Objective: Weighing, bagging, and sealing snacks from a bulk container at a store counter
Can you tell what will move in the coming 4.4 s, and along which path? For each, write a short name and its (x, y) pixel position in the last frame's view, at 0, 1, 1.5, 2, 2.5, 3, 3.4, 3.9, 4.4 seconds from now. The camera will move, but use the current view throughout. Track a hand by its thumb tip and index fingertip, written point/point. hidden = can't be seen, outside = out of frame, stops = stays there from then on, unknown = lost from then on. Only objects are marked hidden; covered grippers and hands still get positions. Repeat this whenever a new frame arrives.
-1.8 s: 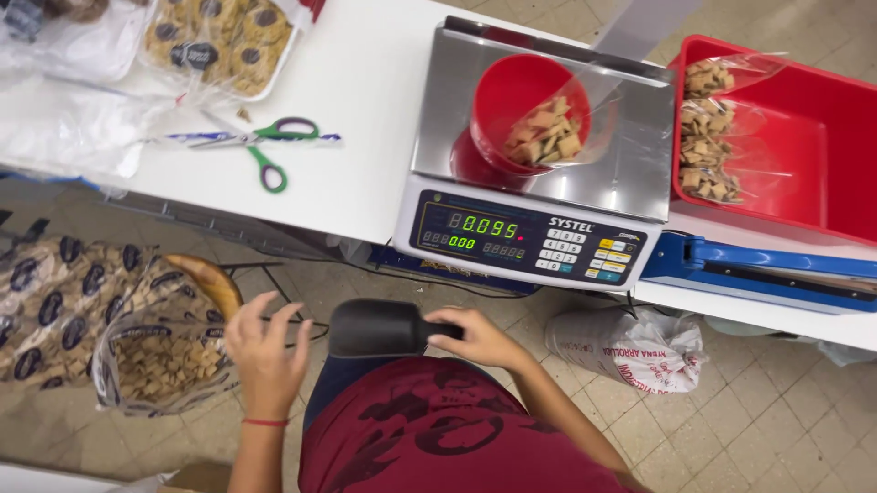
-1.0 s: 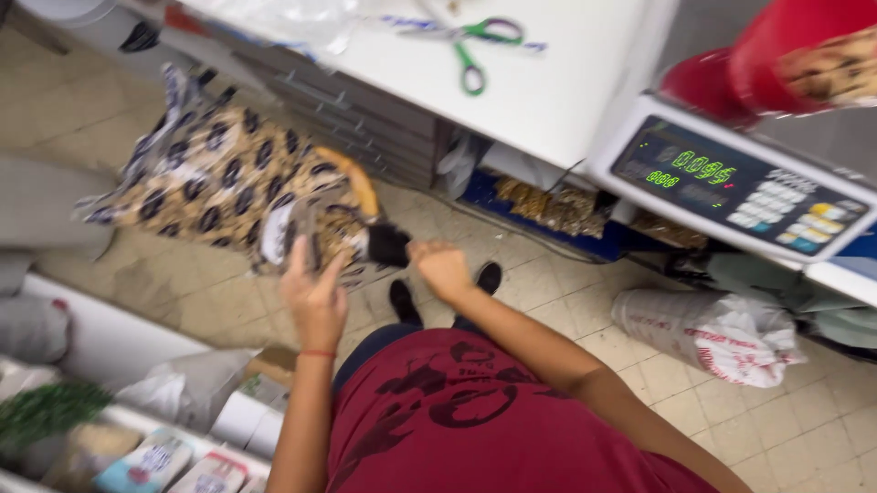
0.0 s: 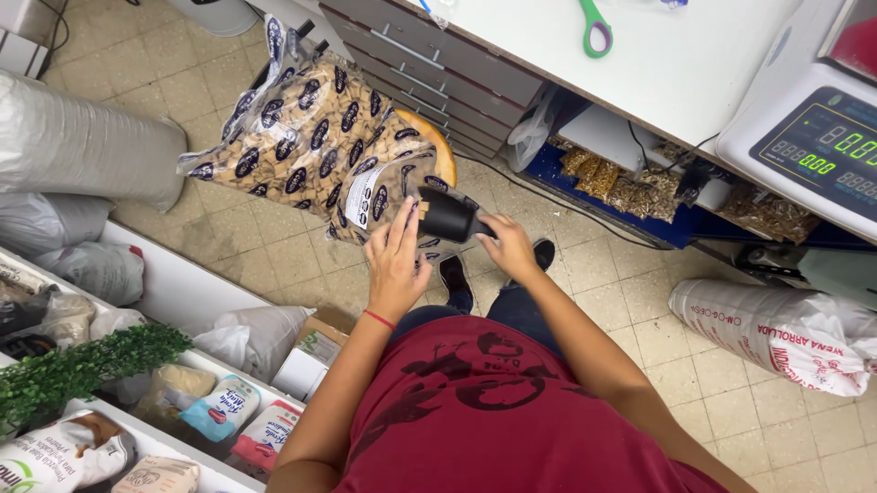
black plastic scoop: (449, 216) outside outside outside (657, 299) (811, 304) outside outside outside
left hand: (420, 259)/(418, 209) (601, 232)/(615, 211) (645, 223)/(667, 203) (610, 233)/(629, 216) (620, 233)/(651, 196) outside outside outside outside
right hand: (478, 235)/(476, 217) outside outside outside (698, 343)/(694, 318) (864, 352)/(861, 326) outside outside outside

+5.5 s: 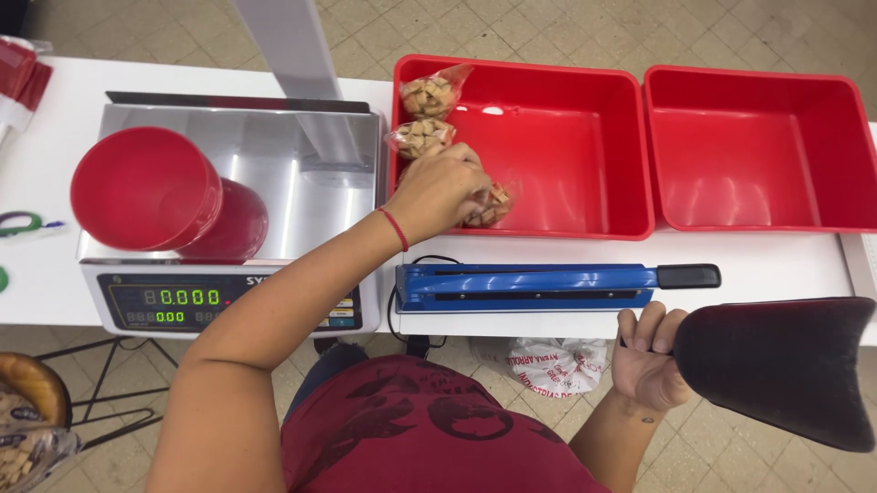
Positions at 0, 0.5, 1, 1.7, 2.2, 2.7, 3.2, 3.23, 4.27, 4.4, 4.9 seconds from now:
black plastic scoop: (767, 367) (608, 315) (148, 383) outside outside outside outside outside outside outside outside
small clear plastic snack bag: (485, 204) (388, 245) hidden hidden hidden hidden hidden hidden hidden hidden hidden
left hand: (476, 208)/(475, 206) (398, 319)/(372, 229) outside outside outside outside outside outside outside outside outside
right hand: (674, 367)/(670, 355) (567, 353)/(564, 347) (141, 407)/(158, 394) outside outside outside outside outside outside outside outside

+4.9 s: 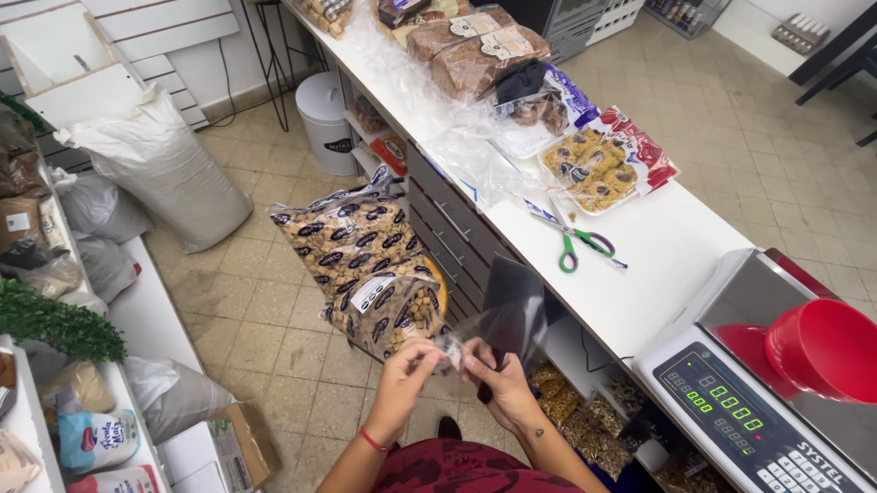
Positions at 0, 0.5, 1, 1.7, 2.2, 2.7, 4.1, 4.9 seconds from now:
black plastic scoop: (511, 308) (482, 304) (489, 316) (525, 329) (464, 359) (423, 346) hidden (411, 307)
small clear plastic snack bag: (486, 336) (507, 375) (461, 393) (464, 421) (380, 416) hidden hidden hidden
left hand: (439, 358)/(446, 359) (442, 353)/(446, 363) (451, 357)/(450, 358) (431, 365)/(436, 370) (364, 379)/(361, 364) (390, 340)/(400, 306) (408, 338)/(420, 316) (354, 316)/(371, 264)
right hand: (463, 363)/(488, 372) (474, 368)/(473, 364) (484, 391)/(496, 389) (494, 405)/(511, 401) (491, 396)/(495, 381) (438, 372)/(448, 367) (421, 343)/(425, 342) (412, 323)/(419, 308)

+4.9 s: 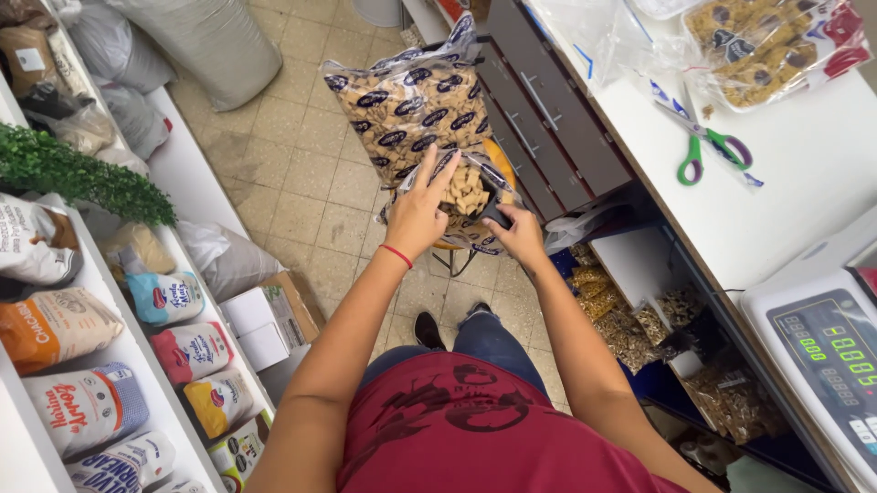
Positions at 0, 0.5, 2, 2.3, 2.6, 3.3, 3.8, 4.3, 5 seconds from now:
black plastic scoop: (482, 203) (487, 218) (532, 234) (575, 207) (605, 205) (621, 194) (610, 181) (615, 152) (722, 214)
small clear plastic snack bag: hidden hidden (453, 164) (509, 117) (535, 125) (551, 155) (547, 161) (548, 161) (614, 131)
left hand: (433, 214)/(461, 154) (441, 242)/(443, 196) (445, 140)/(445, 143) (487, 112)/(479, 110) (516, 128)/(512, 130) (535, 159)/(542, 159) (537, 169)/(542, 170) (542, 166)/(550, 166) (608, 141)/(596, 153)
right hand: (483, 221)/(491, 205) (514, 242)/(518, 227) (571, 263)/(573, 244) (601, 244)/(604, 228) (635, 250)/(636, 230) (661, 239)/(667, 219) (646, 214)/(648, 200) (666, 179)/(671, 160) (744, 275)/(764, 260)

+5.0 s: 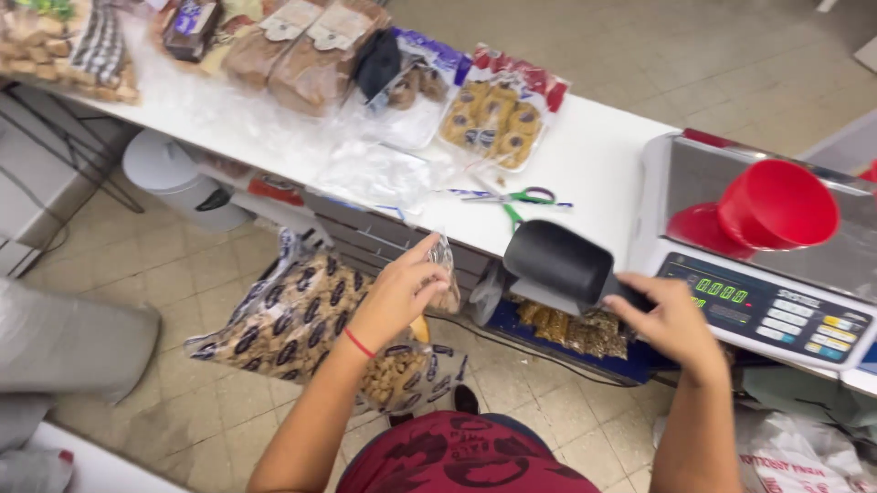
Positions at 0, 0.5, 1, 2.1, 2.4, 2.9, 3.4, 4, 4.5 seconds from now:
black plastic scoop: (563, 264) (586, 329) (613, 355) (445, 362) (444, 362) (448, 376) (430, 359) (406, 336) (435, 334)
large printed bulk bag of cereal squares: (308, 329) (308, 329) (308, 329) (326, 331) (318, 325) (323, 322) (322, 323) (316, 310) (311, 309)
small clear plastic snack bag: (443, 274) (701, 158) (814, 189) hidden hidden hidden hidden hidden hidden
left hand: (444, 284)/(443, 297) (758, 187)/(765, 187) outside/(864, 202) (413, 378)/(406, 363) (419, 336)/(415, 343) (430, 363)/(444, 343) (416, 353)/(437, 326) (353, 318)/(382, 284) (370, 342)/(394, 304)
right hand: (609, 302)/(614, 278) (622, 368)/(622, 354) (648, 389)/(645, 385) (475, 366)/(476, 360) (471, 379)/(478, 372) (454, 387)/(456, 373) (416, 360)/(419, 350) (433, 358)/(432, 342) (472, 353)/(471, 335)

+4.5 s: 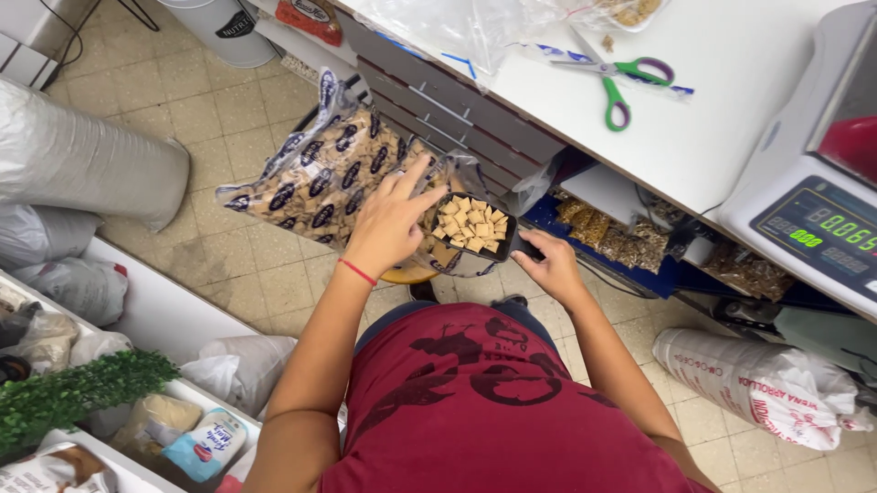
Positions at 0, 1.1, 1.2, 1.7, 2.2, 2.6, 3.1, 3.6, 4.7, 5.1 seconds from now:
black plastic scoop: (477, 227) (547, 258) (565, 262) (742, 313) outside outside outside outside outside outside
large printed bulk bag of cereal squares: (343, 175) (334, 184) (332, 142) stops
left hand: (409, 228)/(441, 190) (455, 252)/(460, 211) (489, 247)/(494, 207) (736, 225)/(766, 201) outside outside outside outside outside outside
right hand: (513, 254)/(516, 234) (584, 282)/(587, 263) (604, 289)/(609, 268) (779, 360)/(798, 340) outside outside outside outside outside outside

